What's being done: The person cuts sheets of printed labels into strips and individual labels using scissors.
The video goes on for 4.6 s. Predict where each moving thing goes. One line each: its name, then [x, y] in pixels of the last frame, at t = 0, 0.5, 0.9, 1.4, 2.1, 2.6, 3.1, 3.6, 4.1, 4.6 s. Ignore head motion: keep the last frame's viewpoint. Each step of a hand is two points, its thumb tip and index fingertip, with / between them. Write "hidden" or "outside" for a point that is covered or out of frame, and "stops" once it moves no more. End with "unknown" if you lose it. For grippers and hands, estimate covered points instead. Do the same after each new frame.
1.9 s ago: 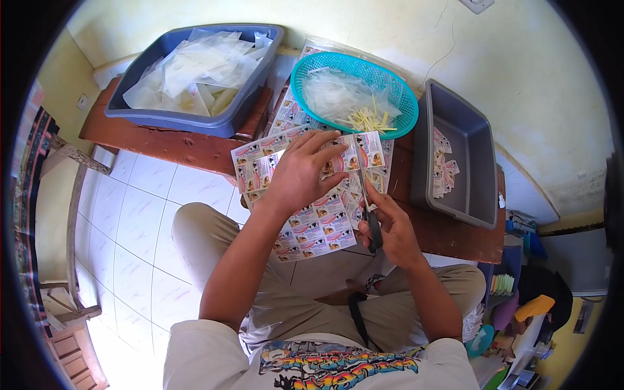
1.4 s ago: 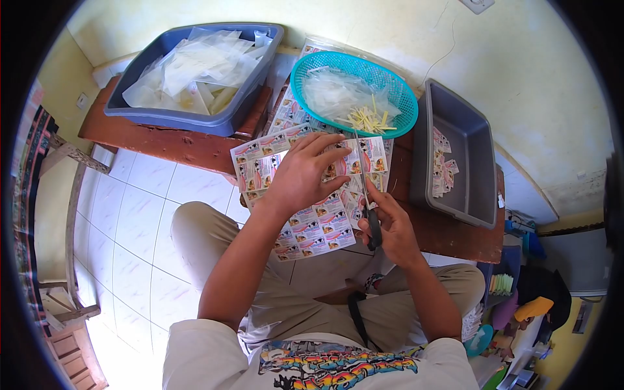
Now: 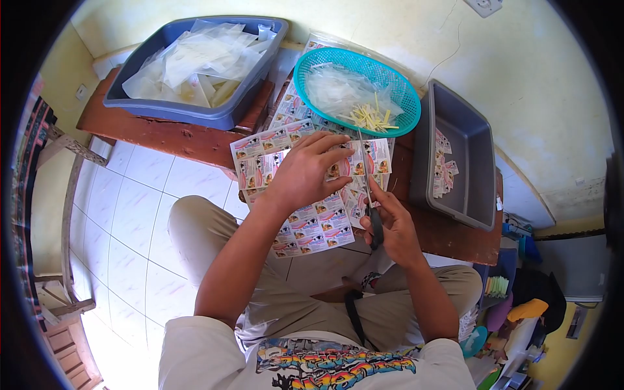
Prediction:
right hand: [358, 221]/[369, 177] [356, 220]/[368, 178] [357, 218]/[369, 177] [355, 218]/[368, 177] [357, 216]/[368, 179] [365, 223]/[368, 192] [364, 222]/[366, 190] [364, 223]/[368, 192] [377, 178]/[383, 167] [377, 174]/[386, 167]

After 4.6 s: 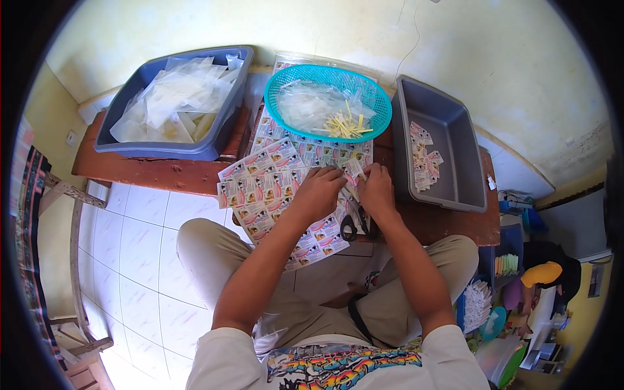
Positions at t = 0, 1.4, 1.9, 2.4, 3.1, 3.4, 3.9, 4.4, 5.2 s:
small stack of printed labels: [354, 173] [339, 180] [347, 185] [336, 174] [325, 154] [315, 145] [330, 155] [337, 162] [337, 162]
left hand: [334, 190]/[343, 181] [330, 186]/[324, 162] [338, 188]/[333, 176] [328, 178]/[322, 167] [315, 157]/[312, 148] [307, 147]/[303, 139] [322, 156]/[316, 149] [330, 163]/[325, 155] unknown
right hand: [360, 178]/[367, 170] [349, 189]/[352, 186] [358, 194]/[360, 190] [356, 226]/[361, 198] [362, 231]/[361, 194] [352, 241]/[359, 192] [348, 239]/[354, 186] [348, 235]/[356, 182] [347, 234]/[356, 180]

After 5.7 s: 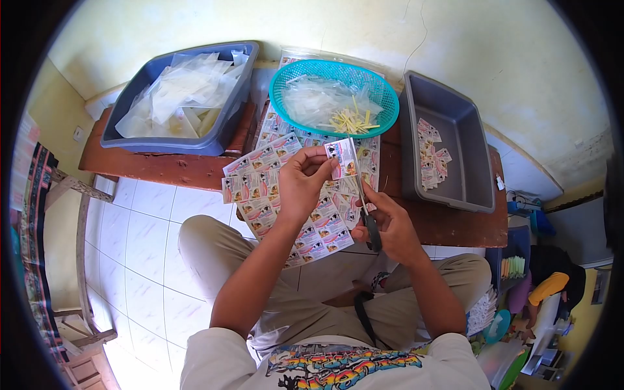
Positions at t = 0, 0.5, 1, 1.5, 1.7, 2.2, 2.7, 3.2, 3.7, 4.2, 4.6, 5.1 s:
right hand: [350, 234]/[360, 180] [349, 234]/[360, 179] [349, 235]/[360, 181] [350, 234]/[360, 182] [350, 234]/[361, 181] [350, 232]/[362, 179] [351, 233]/[363, 180] [350, 232]/[362, 180] [352, 230]/[365, 180] [356, 236]/[363, 191] [368, 226]/[364, 192] [364, 227]/[362, 192]

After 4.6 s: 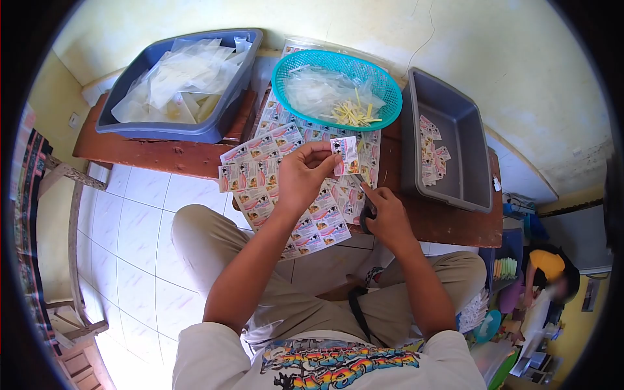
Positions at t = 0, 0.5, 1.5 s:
small stack of printed labels: [345, 156] [344, 157] [346, 170]
right hand: [366, 220]/[364, 185] [362, 221]/[362, 185] [359, 170]/[358, 161]

